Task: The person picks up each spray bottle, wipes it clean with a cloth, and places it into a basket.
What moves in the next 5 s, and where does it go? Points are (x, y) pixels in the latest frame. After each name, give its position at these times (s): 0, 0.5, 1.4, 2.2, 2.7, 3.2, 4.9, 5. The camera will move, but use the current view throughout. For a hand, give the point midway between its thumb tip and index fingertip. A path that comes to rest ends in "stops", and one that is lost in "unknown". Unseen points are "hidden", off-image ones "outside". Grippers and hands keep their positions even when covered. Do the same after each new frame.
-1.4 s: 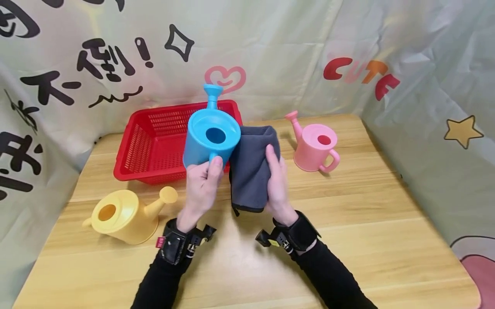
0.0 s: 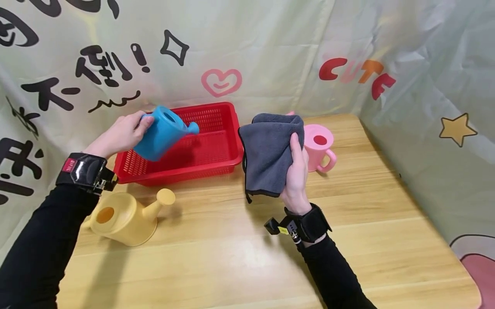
blue watering can: (160, 135) (157, 144) (153, 148) (159, 153) stops
yellow watering can: (126, 219) (126, 219) (126, 219) (126, 219) (126, 219) (126, 219) hidden (136, 219)
dark gray cloth: (269, 154) (271, 153) (268, 155) (268, 155) (276, 151) (277, 152) (281, 150) (282, 150)
left hand: (154, 121) (141, 135) (138, 155) stops
right hand: (293, 130) (293, 128) (292, 130) (292, 129) (302, 122) (303, 123) (307, 126) (308, 126)

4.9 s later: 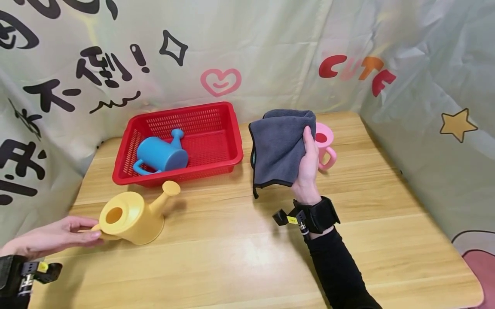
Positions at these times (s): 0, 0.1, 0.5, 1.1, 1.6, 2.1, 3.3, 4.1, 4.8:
yellow watering can: hidden (137, 217) (154, 220) (181, 193) (212, 166) (250, 147) (230, 133) (233, 132) (227, 143)
dark gray cloth: (280, 148) (281, 148) (284, 146) (285, 146) (293, 142) (288, 138) (259, 138) (260, 139) (254, 146)
right hand: (306, 124) (307, 123) (312, 125) (315, 127) (315, 123) (297, 131) (247, 151) (256, 147) (257, 144)

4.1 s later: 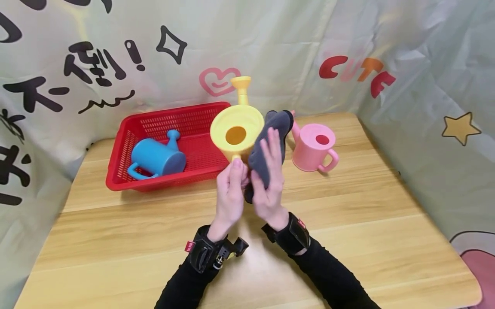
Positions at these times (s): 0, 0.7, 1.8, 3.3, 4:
yellow watering can: (237, 134) (232, 146) (233, 145) (250, 152) (256, 156)
dark gray cloth: (269, 142) (263, 150) (261, 148) (284, 150) (289, 146)
left hand: (246, 171) (253, 174) (237, 174) (260, 191) (269, 199)
right hand: (264, 151) (265, 147) (261, 149) (292, 140) (295, 132)

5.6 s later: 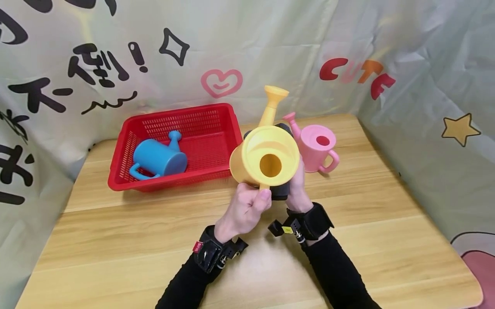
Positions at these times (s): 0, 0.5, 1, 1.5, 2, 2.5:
yellow watering can: (265, 157) (250, 152) (264, 155) (246, 148) (259, 153) (240, 155)
dark gray cloth: hidden (280, 165) (280, 189) (276, 159) (279, 183) (280, 167)
left hand: (268, 205) (263, 193) (266, 200) (252, 188) (259, 200) (205, 170)

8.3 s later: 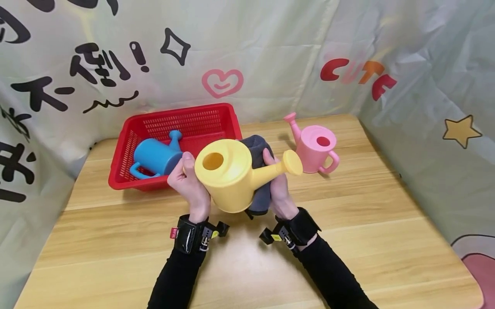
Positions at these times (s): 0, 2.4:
dark gray cloth: (259, 161) (259, 203)
left hand: (196, 165) (202, 156)
right hand: (264, 151) (260, 164)

